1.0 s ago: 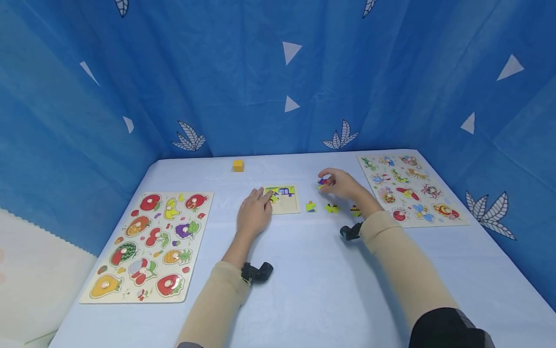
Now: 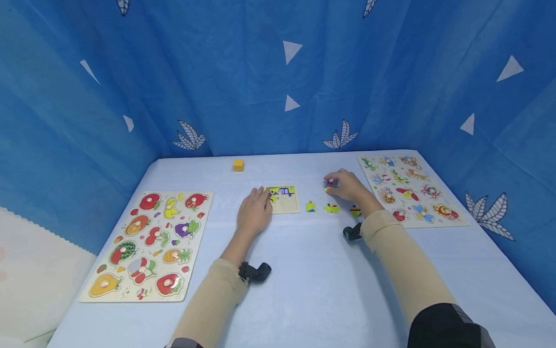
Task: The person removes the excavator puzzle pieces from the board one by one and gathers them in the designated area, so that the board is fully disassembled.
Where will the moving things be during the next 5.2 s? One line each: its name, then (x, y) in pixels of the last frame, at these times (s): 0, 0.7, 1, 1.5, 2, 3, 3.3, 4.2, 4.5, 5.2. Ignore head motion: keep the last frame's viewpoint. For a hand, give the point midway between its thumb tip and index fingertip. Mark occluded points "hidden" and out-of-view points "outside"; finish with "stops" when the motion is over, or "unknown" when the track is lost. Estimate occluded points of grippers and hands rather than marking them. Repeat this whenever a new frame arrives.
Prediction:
yellow-green jigsaw piece with orange patch: (274, 198) (274, 198) (274, 198) (274, 198) (274, 198) (271, 196) (269, 198) (269, 198) (270, 199) (304, 183)
right hand: (326, 186) (309, 182) (287, 189) (271, 198) (272, 198) (271, 196) (270, 202) (270, 201) (271, 201) (304, 183)

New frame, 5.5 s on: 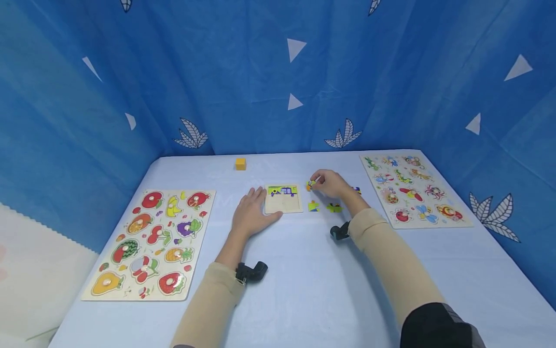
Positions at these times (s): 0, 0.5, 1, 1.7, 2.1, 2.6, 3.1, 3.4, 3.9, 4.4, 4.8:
lime jigsaw piece with purple and white edge: (293, 190) (293, 190) (293, 190) (293, 190) (293, 190) (292, 191) (289, 188) (299, 180) (331, 169) (348, 169) (348, 172)
right hand: (312, 184) (312, 186) (304, 184) (288, 192) (289, 192) (289, 193) (284, 192) (294, 183) (328, 169) (348, 169) (349, 172)

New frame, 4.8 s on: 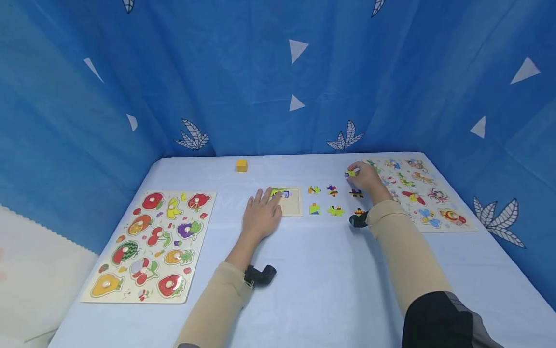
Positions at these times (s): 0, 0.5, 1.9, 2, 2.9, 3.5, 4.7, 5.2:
lime jigsaw piece with purple cab window: (284, 192) (284, 192) (284, 192) (284, 191) (284, 191) (317, 175) (330, 176) (330, 176)
right hand: (351, 174) (350, 176) (284, 191) (283, 193) (284, 192) (319, 174) (334, 173) (296, 181)

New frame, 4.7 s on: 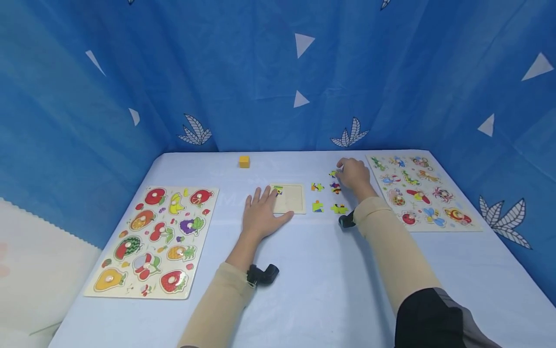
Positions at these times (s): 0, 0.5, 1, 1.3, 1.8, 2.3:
lime jigsaw corner piece with dark tab: (278, 189) (278, 189) (278, 189) (277, 189) (284, 182) (318, 169)
right hand: (338, 170) (300, 178) (277, 190) (277, 191) (285, 183) (318, 167)

